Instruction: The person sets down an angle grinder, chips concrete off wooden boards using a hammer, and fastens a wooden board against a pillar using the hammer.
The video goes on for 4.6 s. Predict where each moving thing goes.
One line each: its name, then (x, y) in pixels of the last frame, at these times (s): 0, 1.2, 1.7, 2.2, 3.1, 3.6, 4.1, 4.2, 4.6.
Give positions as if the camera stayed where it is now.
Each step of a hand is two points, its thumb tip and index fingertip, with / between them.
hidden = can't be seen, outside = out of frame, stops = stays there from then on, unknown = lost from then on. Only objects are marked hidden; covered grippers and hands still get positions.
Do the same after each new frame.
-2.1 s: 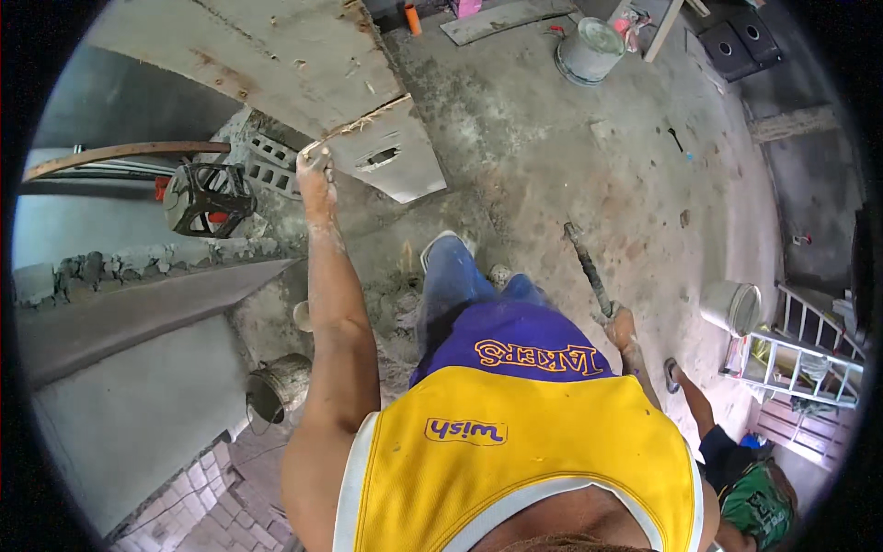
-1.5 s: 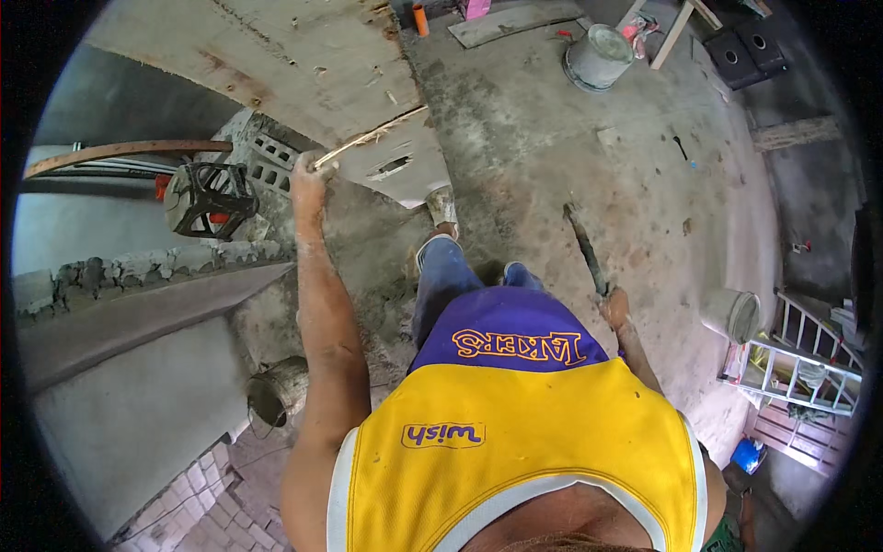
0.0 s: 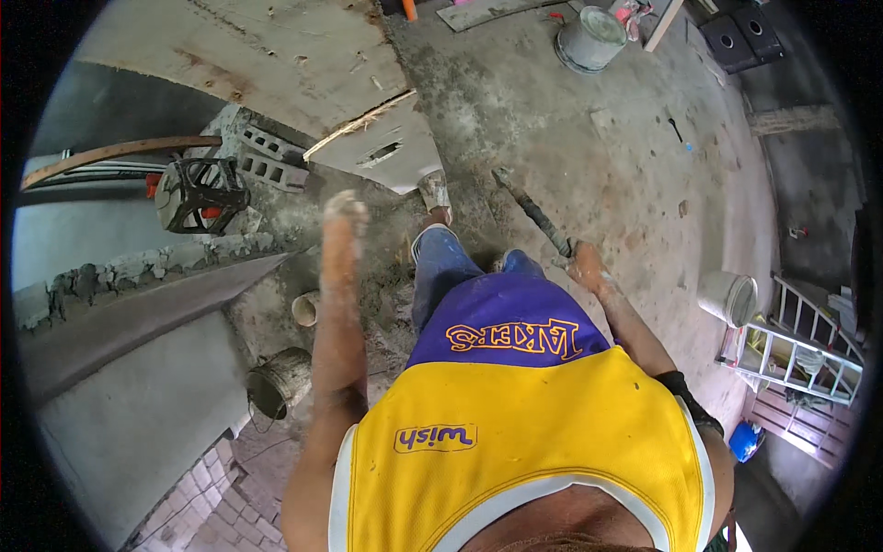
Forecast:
claw hammer with dark handle: (535, 214) (467, 159) (463, 160) (457, 159) (458, 156) (453, 170) (441, 156) (444, 155) (447, 152)
plywood board with a jagged hole: (388, 149) (387, 146) (384, 145) (369, 141) stops
left hand: (351, 194)/(352, 192) (326, 147)/(317, 147) (310, 152)/(305, 145) (376, 185)/(382, 179) (379, 143)/(381, 139) (385, 143)/(384, 137) (370, 148)/(376, 140) (374, 147)/(379, 139) (380, 158)/(389, 157)
right hand: (555, 259)/(572, 256) (518, 202)/(519, 198) (504, 204)/(516, 199) (504, 202)/(516, 198) (511, 204)/(516, 196) (495, 200)/(521, 199) (482, 182)/(505, 183) (487, 183)/(509, 183) (484, 178)/(508, 177)

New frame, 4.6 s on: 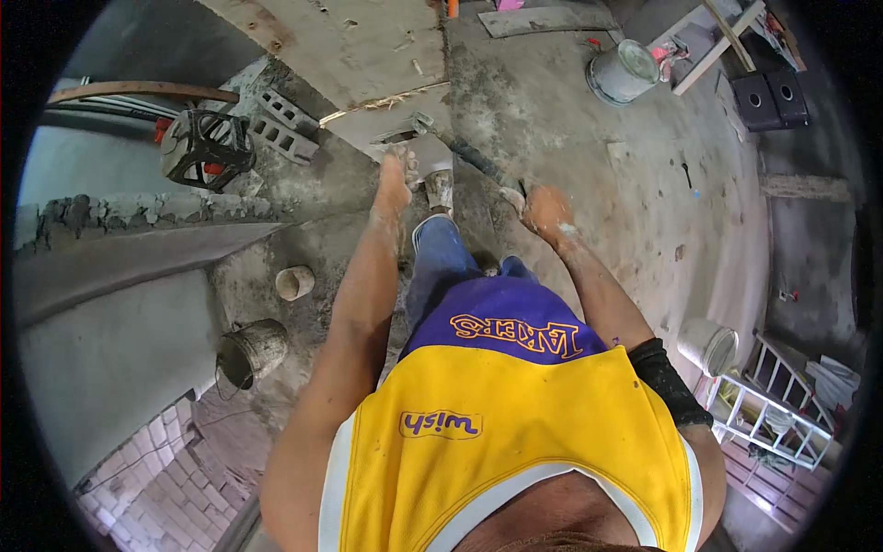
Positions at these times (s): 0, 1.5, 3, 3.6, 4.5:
left hand: (400, 148)/(409, 149) (410, 133)/(414, 126) (403, 127)/(409, 123) (403, 127)/(410, 116) (406, 119)/(411, 116)
right hand: (506, 192)/(528, 195) (514, 184)/(533, 180) (517, 180)/(538, 176) (524, 181)/(545, 182) (512, 195)/(529, 192)

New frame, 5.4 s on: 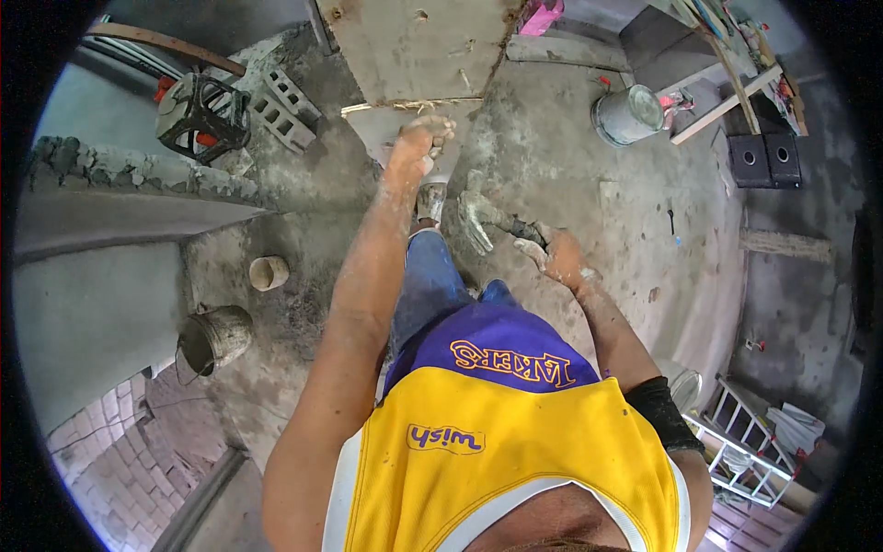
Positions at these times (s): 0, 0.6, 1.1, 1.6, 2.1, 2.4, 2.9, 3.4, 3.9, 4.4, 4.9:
claw hammer with dark handle: (513, 226) (503, 197) (508, 213) (507, 218) (505, 216) (502, 193) (502, 219) (507, 177) (507, 207) (503, 175) (508, 208)
left hand: (445, 127)/(447, 122) (447, 124)/(449, 122) (444, 126)/(445, 121) (446, 124)/(448, 119) (443, 124)/(444, 119) (443, 123)/(445, 118) (443, 121)/(448, 119) (444, 119)/(447, 117) (447, 119)/(452, 120) (445, 116)/(449, 118) (429, 119)/(424, 128)
right hand: (520, 245)/(537, 238) (511, 216)/(525, 197) (516, 227)/(533, 210) (510, 227)/(527, 211) (513, 227)/(530, 211) (512, 212)/(530, 200) (506, 226)/(522, 203) (513, 203)/(529, 187) (512, 213)/(528, 194) (507, 187)/(524, 172) (514, 211)/(527, 192)

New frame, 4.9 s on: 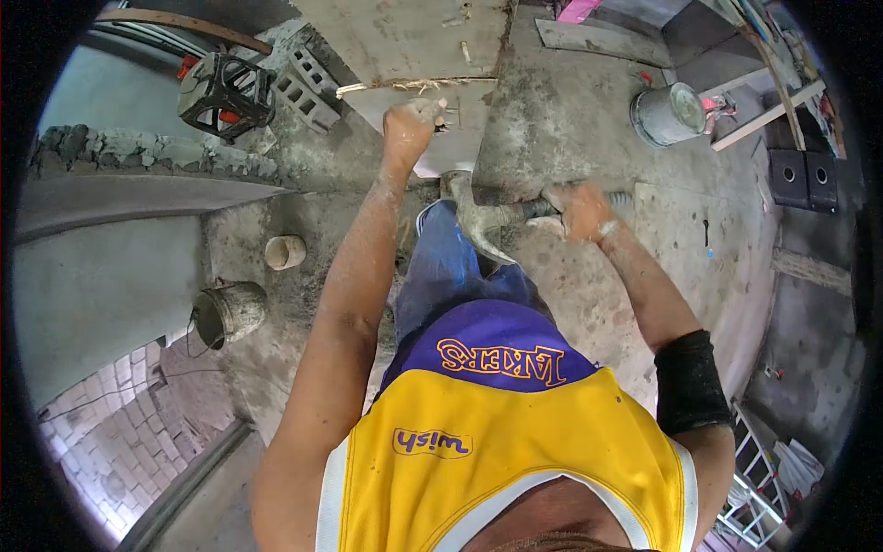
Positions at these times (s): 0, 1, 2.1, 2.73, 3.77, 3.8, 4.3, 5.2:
claw hammer with dark handle: (527, 210) (523, 175) (529, 165) (525, 160) hidden hidden (545, 295) (547, 236)
left hand: (443, 102)/(438, 112) (445, 102)/(441, 107) (442, 104)/(437, 112) (447, 102)/(443, 108) (389, 186)/(390, 182) (385, 187)/(385, 182) (318, 234)/(324, 238) (434, 121)/(436, 129)
right hand: (534, 215)/(552, 193) (520, 191)/(536, 171) (526, 187)/(540, 158) (529, 180)/(548, 166) (597, 376)/(604, 383) (596, 376)/(603, 384) (540, 309)/(560, 328) (563, 258)/(575, 254)

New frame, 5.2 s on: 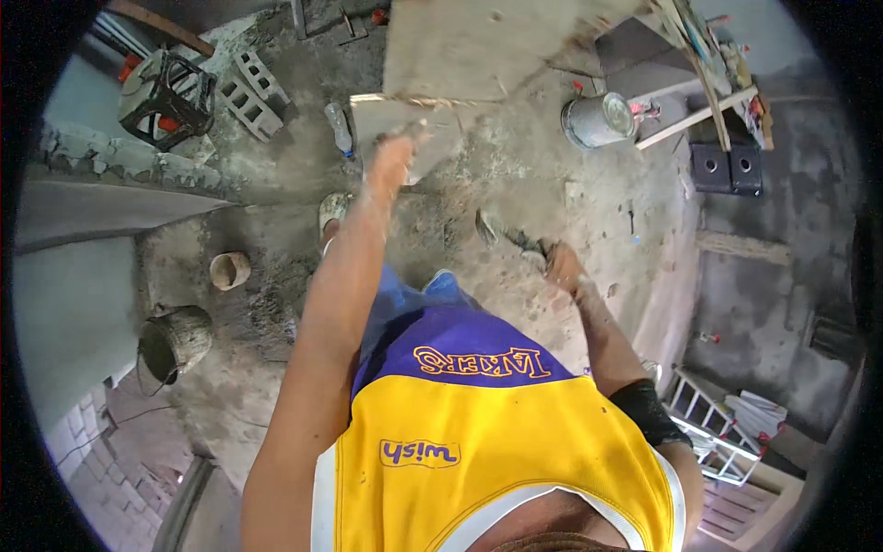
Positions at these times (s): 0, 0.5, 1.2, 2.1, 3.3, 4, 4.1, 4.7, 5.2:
claw hammer with dark handle: (519, 239) (519, 221) (526, 168) (534, 277) (518, 199) (567, 300) (569, 319) (556, 326) (546, 331)
left hand: (430, 134)/(427, 141) (432, 123)/(423, 134) (430, 121)/(425, 131) (403, 123)/(399, 131) (415, 106)/(361, 94) (404, 106)/(370, 91) (393, 110)/(363, 93) (405, 111)/(385, 99) (403, 112)/(379, 99)
right hand: (535, 257)/(543, 253) (536, 238)/(548, 233) (540, 193)/(549, 179) (549, 289)/(553, 278) (542, 198)/(546, 191) (574, 307)/(578, 309) (574, 330)/(578, 334) (528, 347)/(535, 351) (539, 340)/(549, 347)

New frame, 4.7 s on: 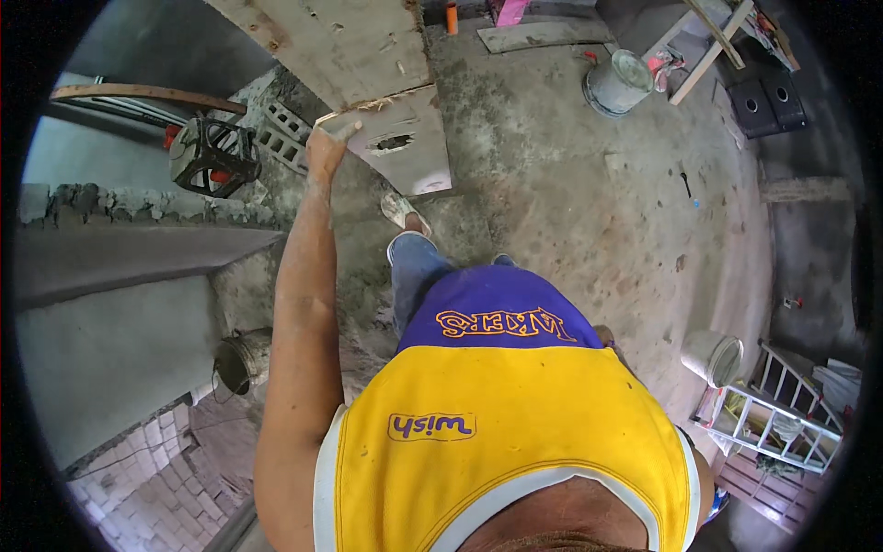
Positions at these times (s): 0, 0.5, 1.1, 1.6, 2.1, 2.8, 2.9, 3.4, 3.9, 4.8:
claw hammer with dark handle: (604, 301) (596, 309) (574, 305) (576, 293) (589, 311) (582, 345) (576, 342) (576, 350) (601, 332) hidden
left hand: (359, 123)/(347, 119) (361, 124)/(344, 121) (358, 126)/(338, 123) (353, 126)/(337, 123) (354, 144)/(330, 149) (399, 217)/(394, 218) (410, 217)/(409, 221) (478, 230)/(482, 234) (486, 221)/(474, 224) (523, 203)/(514, 206)
right hand: (578, 329)/(589, 333) (589, 320)/(603, 326) (573, 319)/(584, 326) (573, 305)/(584, 308) (585, 321)/(592, 323) (580, 350)/(582, 362) (574, 352)/(577, 365) (573, 359)/(573, 368) (594, 341)/(597, 356) (677, 281)/(681, 290)

